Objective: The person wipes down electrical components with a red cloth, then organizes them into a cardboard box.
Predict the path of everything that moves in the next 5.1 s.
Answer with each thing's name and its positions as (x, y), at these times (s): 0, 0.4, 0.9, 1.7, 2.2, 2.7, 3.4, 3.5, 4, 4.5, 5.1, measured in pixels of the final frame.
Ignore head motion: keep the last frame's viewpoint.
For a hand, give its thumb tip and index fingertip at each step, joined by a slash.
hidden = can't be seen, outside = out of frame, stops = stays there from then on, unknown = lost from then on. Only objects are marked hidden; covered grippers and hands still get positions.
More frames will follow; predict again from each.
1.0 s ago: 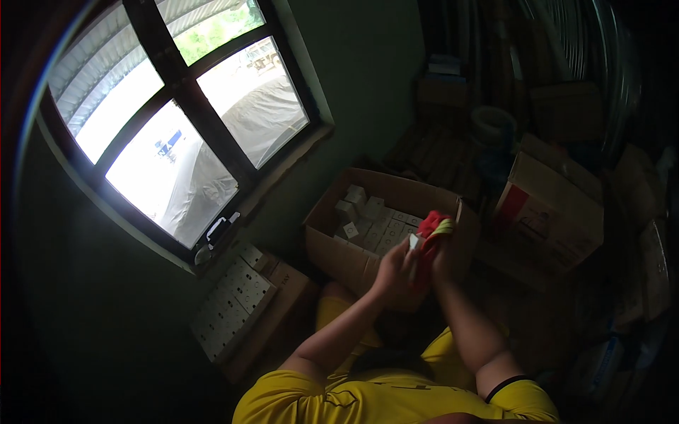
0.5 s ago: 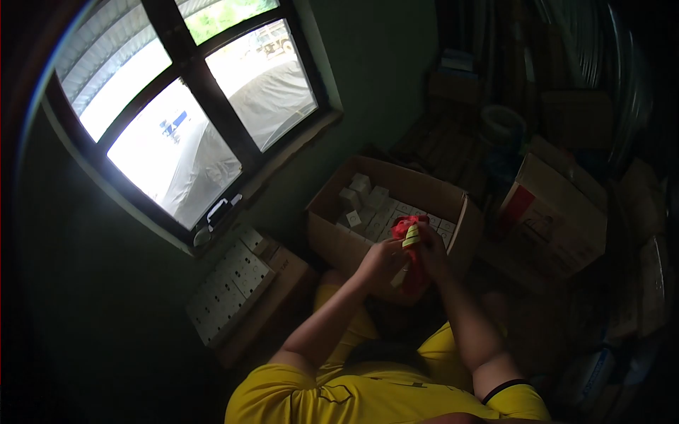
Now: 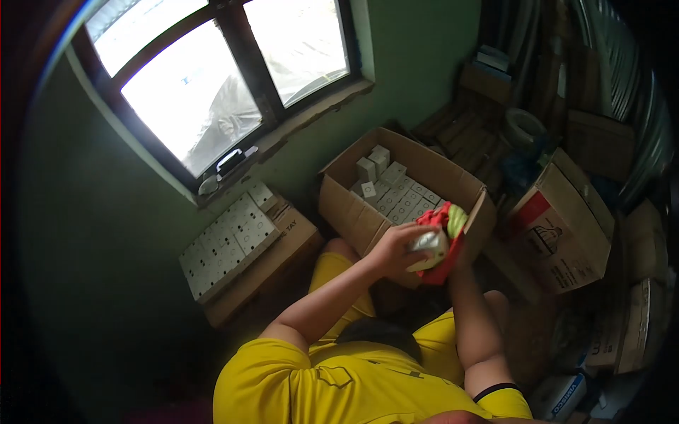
red cloth with yellow-green trim: (447, 240) (434, 241) (436, 237) (441, 238) (441, 240) (439, 242) (451, 231) (454, 230) (477, 214) (463, 222) (460, 229)
small white component box: (426, 250) (420, 228) (391, 225) (280, 215) stops
small white component box: (368, 191) (368, 191) (368, 191) (368, 191) (368, 191) (368, 191) (368, 191) (372, 188) (398, 174) (445, 199) (439, 219)
left hand: (431, 250)/(435, 224) (414, 222)/(416, 199) (392, 249)/(398, 198) (286, 231)/(280, 200) (285, 229)/(281, 198) (286, 229)/(281, 198) (375, 198)/(378, 173) (378, 200)/(379, 178) (382, 168)/(393, 173) (445, 224)/(447, 224) (441, 224)/(437, 213)
right hand: (461, 220)/(438, 210) (437, 222)/(439, 205) (446, 207)/(453, 202) (459, 204)/(456, 202) (458, 206)/(455, 202) (456, 208)/(451, 204) (474, 203)/(459, 202) (479, 202)/(465, 201) (499, 211)/(483, 198) (468, 209)/(473, 198) (477, 217)/(475, 209)

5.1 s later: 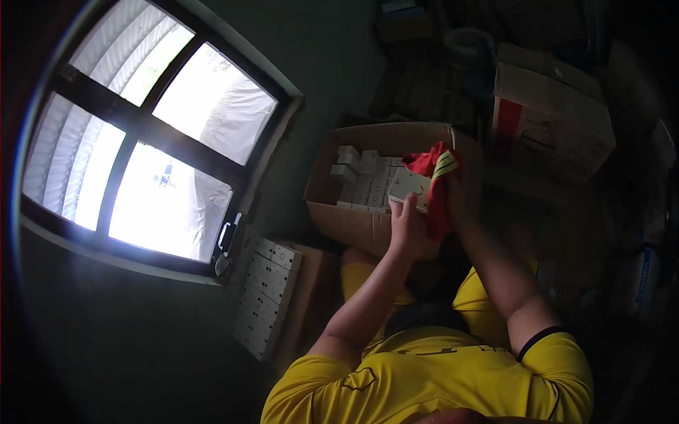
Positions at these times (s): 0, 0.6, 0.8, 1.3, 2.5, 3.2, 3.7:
red cloth with yellow-green trim: (437, 185) (425, 195) (414, 193) (434, 189) (409, 226) (418, 193) (424, 199)
small white component box: (410, 190) (406, 209) (398, 209) (413, 215) (389, 249) (391, 180) (409, 186)
left hand: (412, 194)/(406, 184) (398, 199)/(410, 194) (392, 192)/(399, 189) (408, 202)/(405, 191) (402, 207)/(368, 171) (392, 185)/(392, 173) (413, 196)/(401, 177)
right hand: (445, 166)/(443, 158) (419, 178)/(408, 159) (410, 182)/(405, 159) (444, 173)/(441, 157) (403, 234)/(385, 198) (418, 181)/(424, 164) (430, 179)/(439, 152)

